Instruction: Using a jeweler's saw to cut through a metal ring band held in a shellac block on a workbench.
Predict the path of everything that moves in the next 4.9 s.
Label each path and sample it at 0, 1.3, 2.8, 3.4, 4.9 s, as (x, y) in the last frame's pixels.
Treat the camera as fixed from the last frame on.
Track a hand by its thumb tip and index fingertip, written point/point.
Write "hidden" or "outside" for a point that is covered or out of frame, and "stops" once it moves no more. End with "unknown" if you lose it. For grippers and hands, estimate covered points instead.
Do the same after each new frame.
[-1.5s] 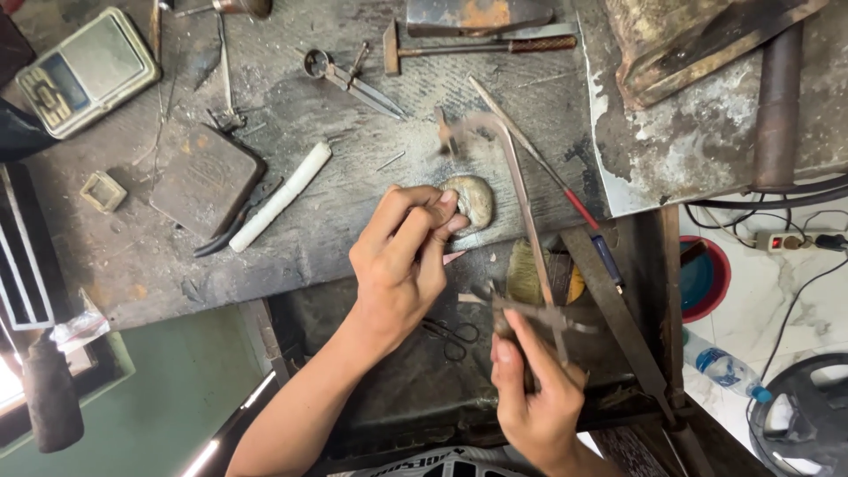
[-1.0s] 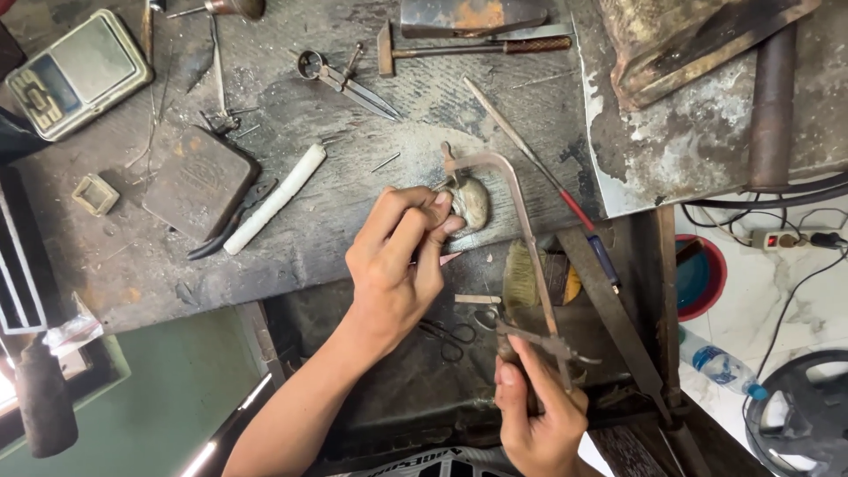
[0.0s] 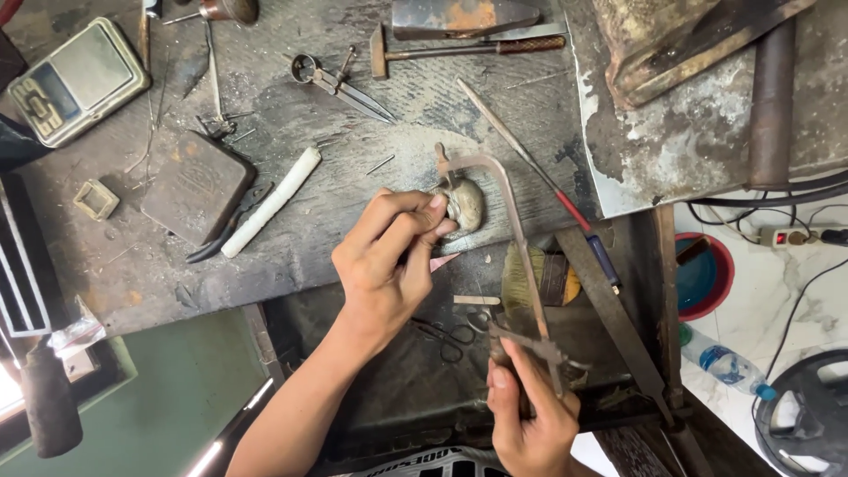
jeweler's saw: (529, 269) (531, 267) (524, 254) (528, 270) (642, 248)
left hand: (445, 212)/(440, 221) (440, 216)/(440, 220) (442, 211)/(439, 219) (443, 211)/(440, 218) (437, 210)/(435, 204)
right hand: (502, 373)/(507, 341) (501, 371)/(505, 340) (493, 354)/(497, 322) (494, 367)/(501, 337) (542, 336)/(559, 310)

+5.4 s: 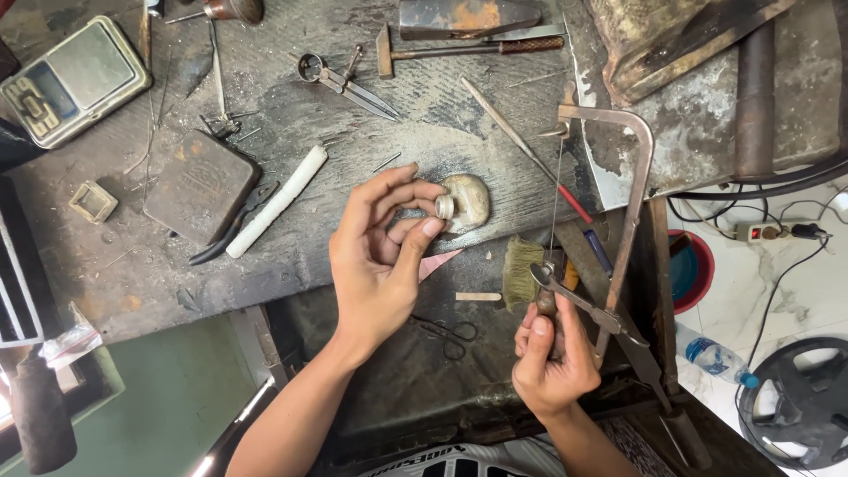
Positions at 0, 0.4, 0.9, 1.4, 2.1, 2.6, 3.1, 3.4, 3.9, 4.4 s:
jeweler's saw: (629, 232) (625, 226) (632, 226) (624, 223) (606, 232) (550, 256) (478, 270) (469, 275) (464, 275) (544, 253)
silver ring band: (445, 207) (425, 225) (387, 222) (387, 222) (387, 222) (387, 222) (387, 222) (387, 222) (387, 222) hidden
white wax stick: (278, 201) (278, 201) (278, 201) (278, 201) (290, 190) (325, 219) (411, 325) (413, 329) (364, 293) (266, 213)
left hand: (433, 219)/(412, 174) (417, 240)/(392, 192) (371, 251)/(383, 249) (450, 322)/(457, 306) (340, 225)/(324, 204) (319, 224)/(310, 200) (416, 292)/(434, 272) (420, 302)/(433, 273) (359, 255)/(371, 224) (406, 234)/(399, 204)
right hand: (542, 322)/(557, 296) (542, 321)/(557, 295) (545, 324)/(560, 297) (544, 326)/(558, 298) (530, 332)/(545, 304) (506, 337)/(520, 320) (486, 352)/(495, 337) (486, 355)/(492, 339) (482, 352)/(495, 329) (507, 348)/(521, 323)

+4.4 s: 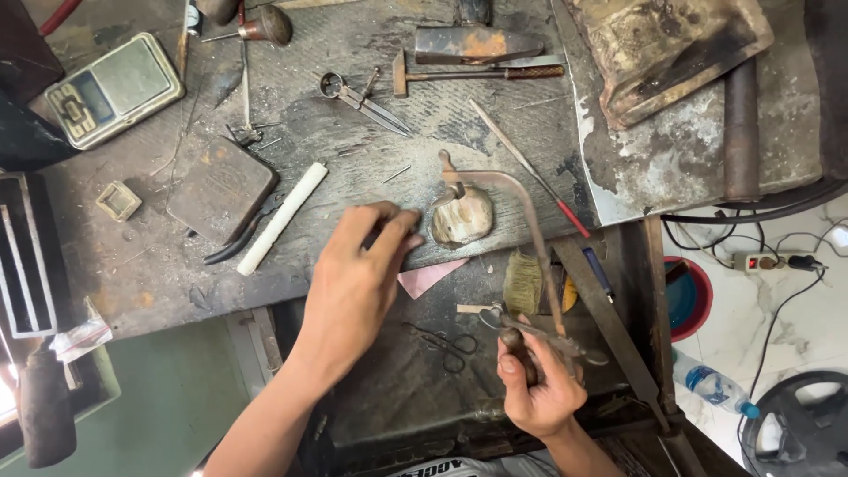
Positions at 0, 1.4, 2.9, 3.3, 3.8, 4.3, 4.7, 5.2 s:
jeweler's saw: (546, 265) (535, 210) (520, 224) (523, 227) (525, 235) (523, 226) (532, 238) (527, 219)
left hand: (416, 238)/(411, 210) (468, 225)/(465, 215) (464, 217)/(458, 220) stops
right hand: (509, 356)/(522, 332) (511, 315)/(515, 283) (502, 321)/(505, 294) (502, 328)/(506, 297) (510, 335)/(513, 305) (513, 331)/(515, 298) (524, 346)/(525, 310) (516, 330)/(516, 293)

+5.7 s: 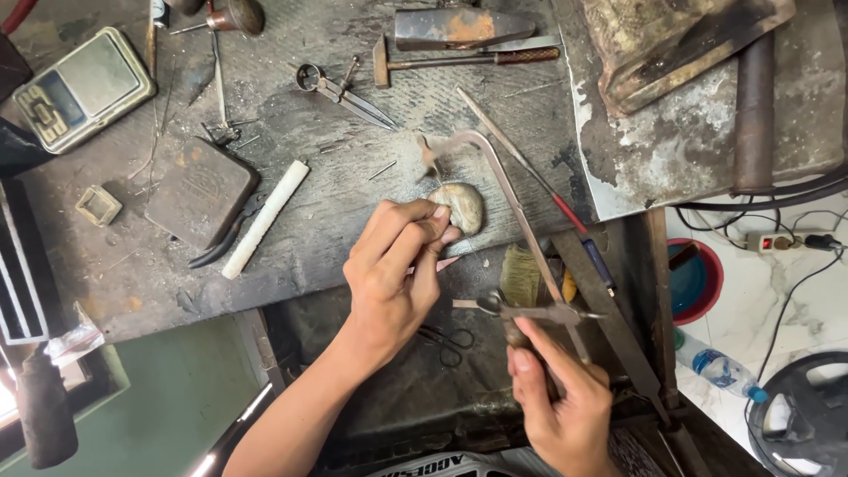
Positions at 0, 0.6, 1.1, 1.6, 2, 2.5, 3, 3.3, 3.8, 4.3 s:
jeweler's saw: (533, 244) (528, 247) (522, 223) (531, 249) (531, 253) (531, 255) (519, 228) (523, 238) (525, 257) (525, 248)
right hand: (522, 360)/(522, 320) (514, 361)/(517, 323) (503, 337)/(506, 299) (512, 361)/(516, 325) (511, 361)/(515, 327) (513, 364)/(518, 329) (503, 339)/(505, 303) (505, 344)/(510, 310) (507, 367)/(512, 333) (506, 355)/(509, 324)

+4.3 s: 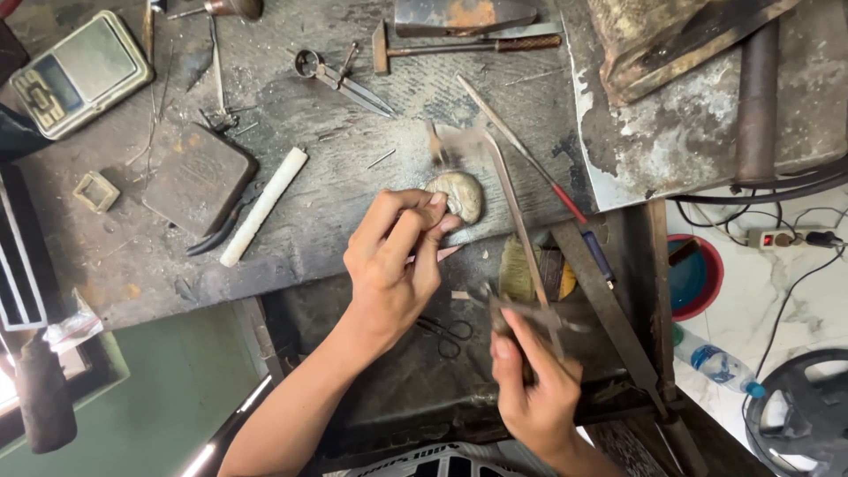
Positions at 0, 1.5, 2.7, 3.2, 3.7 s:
jeweler's saw: (523, 240) (532, 261) (528, 261) (527, 260) (523, 242)
right hand: (503, 346)/(506, 315) (513, 369)/(517, 334) (504, 362)/(511, 332) (501, 360)/(508, 330) (501, 348)/(505, 315)

